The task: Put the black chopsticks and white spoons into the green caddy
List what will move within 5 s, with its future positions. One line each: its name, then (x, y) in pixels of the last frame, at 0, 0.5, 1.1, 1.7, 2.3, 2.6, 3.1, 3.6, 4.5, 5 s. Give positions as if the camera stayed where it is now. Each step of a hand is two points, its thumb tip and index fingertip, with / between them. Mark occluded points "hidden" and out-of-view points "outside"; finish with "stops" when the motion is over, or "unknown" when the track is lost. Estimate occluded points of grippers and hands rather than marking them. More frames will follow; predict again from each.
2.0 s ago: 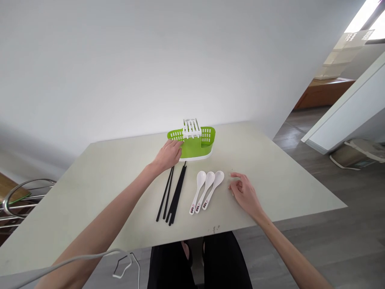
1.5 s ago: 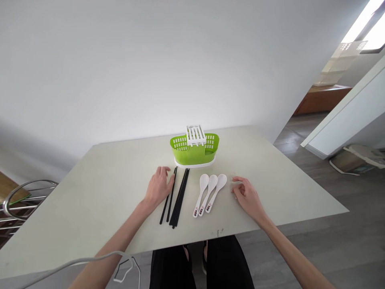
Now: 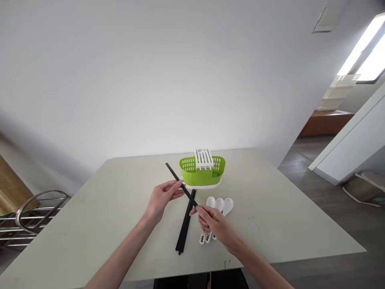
pair of black chopsticks: (184, 189) (165, 143) (184, 155) stops
pair of black chopsticks: (185, 222) (185, 222) (185, 222) (185, 222) (185, 221) (177, 223) (174, 221) (173, 200) (191, 205) (181, 183)
left hand: (184, 183)/(184, 184) (164, 138)/(161, 141) (186, 153)/(183, 154) (181, 179)/(178, 183) (187, 213)/(184, 212) (179, 216)/(177, 218) (176, 216)/(176, 218) (177, 201)/(173, 204) (192, 199)/(193, 205) (178, 176)/(178, 181)
right hand: (197, 206)/(191, 216) (242, 210)/(237, 208) (247, 214)/(242, 212) (247, 214)/(242, 213) (248, 214)/(243, 212) (248, 213)/(243, 213) (248, 214)/(244, 213) (248, 213)/(244, 213) (205, 223)/(196, 228) (219, 221)/(208, 219)

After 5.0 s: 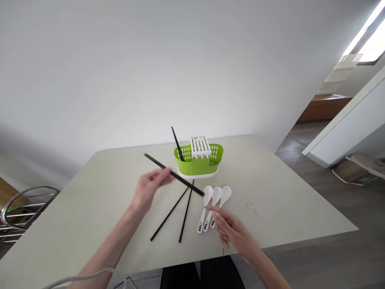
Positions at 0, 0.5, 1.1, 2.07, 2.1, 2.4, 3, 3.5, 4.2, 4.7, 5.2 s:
pair of black chopsticks: (174, 175) (167, 141) (175, 145) stops
pair of black chopsticks: (179, 212) (179, 212) (179, 212) (175, 203) (175, 203) (162, 195) (159, 212) (161, 214) (167, 216) (169, 215) (170, 216)
left hand: (170, 168)/(170, 173) (169, 138)/(166, 142) (179, 146)/(174, 149) (165, 208)/(169, 211) (164, 208)/(168, 211) (161, 200)/(162, 201) (163, 211)/(165, 212) (169, 217)/(170, 218) (174, 219)/(173, 224) (176, 219)/(173, 224) (171, 212)/(171, 219)
right hand: (216, 213)/(205, 210) (245, 205)/(240, 203) (244, 206)/(239, 205) (244, 207)/(240, 206) (244, 207)/(240, 206) (242, 209)/(239, 206) (181, 219)/(173, 229) (180, 223)/(182, 242) (183, 226)/(179, 240) (184, 226)/(182, 241) (186, 226)/(179, 233)

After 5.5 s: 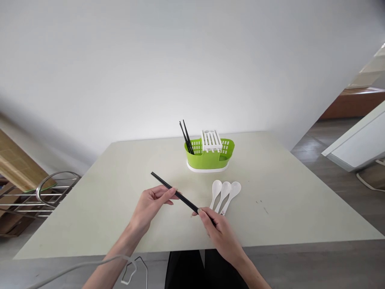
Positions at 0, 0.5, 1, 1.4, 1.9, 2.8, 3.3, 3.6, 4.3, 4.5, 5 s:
pair of black chopsticks: (182, 198) (161, 129) (181, 138) stops
white plastic spoon: (230, 197) (230, 197) (230, 197) (230, 197) (230, 197) (220, 158) (185, 145) stops
white plastic spoon: (223, 197) (223, 197) (223, 197) (223, 197) (223, 197) (223, 197) (223, 197) (223, 197) (223, 197) (220, 200) (218, 178)
left hand: (177, 188)/(176, 195) (162, 124)/(158, 129) (188, 138)/(182, 141) (188, 139)/(181, 141) (161, 175)/(160, 183) (156, 193)/(156, 198) stops
right hand: (200, 211)/(191, 217) (258, 194)/(253, 193) (257, 196)/(252, 196) (255, 196)/(251, 196) (247, 190)/(246, 187) (233, 140)/(236, 147) (187, 140)/(189, 145) (186, 147)/(185, 148) (228, 183)/(228, 179) (226, 186)/(227, 188) (232, 159)/(233, 164)

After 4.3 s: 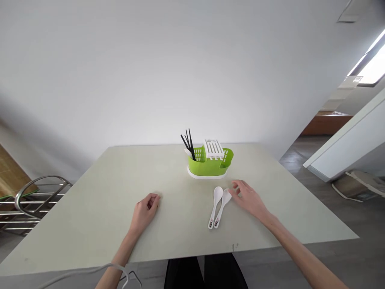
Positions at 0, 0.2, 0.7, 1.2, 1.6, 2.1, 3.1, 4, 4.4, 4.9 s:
white plastic spoon: (223, 206) (223, 206) (226, 182) (195, 153) (187, 156) (228, 140) stops
white plastic spoon: (215, 206) (215, 206) (215, 206) (215, 206) (215, 206) (215, 206) (205, 146) (195, 157) (194, 157) (234, 147)
right hand: (229, 189)/(229, 185) (227, 192)/(228, 194) (237, 165)/(236, 170) (196, 146)/(197, 149) (193, 156)/(191, 159) (216, 182)/(216, 179) (208, 134)/(204, 133) (203, 160)/(195, 160) (201, 160)/(193, 160) (214, 163)/(209, 149)

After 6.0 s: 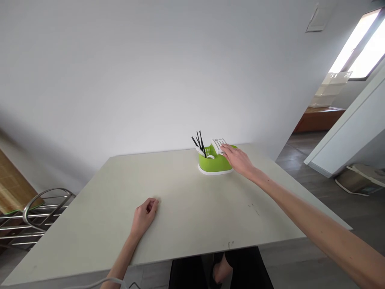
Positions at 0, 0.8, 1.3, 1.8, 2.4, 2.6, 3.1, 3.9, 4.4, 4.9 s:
green utensil caddy: (218, 160) (227, 153) (232, 153) stops
right hand: (225, 154)/(219, 149) (235, 148)/(230, 143) (241, 148)/(237, 142) (238, 190)/(235, 178) (237, 195)/(238, 186) (237, 195)/(238, 186) (238, 195)/(237, 185) (239, 183)/(243, 169) (242, 167)/(245, 154) (241, 168)/(244, 155)

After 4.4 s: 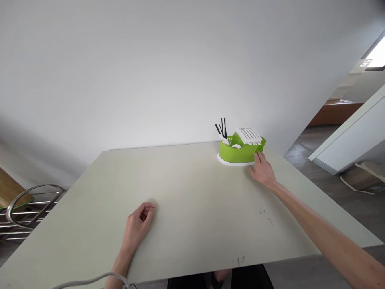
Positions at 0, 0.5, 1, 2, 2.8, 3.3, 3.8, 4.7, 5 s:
green utensil caddy: (241, 149) (240, 149) (235, 150) (213, 156) (199, 167) (207, 169) stops
pair of black chopsticks: (226, 130) (226, 130) (226, 130) (226, 130) (226, 130) (226, 130) (226, 130) (147, 128) (160, 214)
pair of black chopsticks: (223, 130) (223, 130) (223, 130) (223, 130) (223, 130) (223, 130) (223, 130) (147, 128) (159, 215)
pair of black chopsticks: (220, 132) (220, 132) (220, 132) (220, 132) (220, 132) (220, 132) (220, 132) (147, 130) (157, 217)
left hand: (153, 209)/(154, 210) (154, 208)/(155, 209) (154, 209)/(155, 209) (156, 208)/(157, 208) (155, 208)/(156, 208) (155, 207)/(156, 207) (182, 144)/(175, 152) (123, 112)/(122, 117) (142, 165)/(137, 171)
right hand: (250, 165)/(255, 151) (250, 166)/(254, 152) (245, 166)/(248, 153) (227, 174)/(226, 160) (213, 190)/(213, 172) (211, 196)/(212, 176) (213, 195)/(213, 177) (219, 189)/(219, 170) (200, 210)/(194, 199)

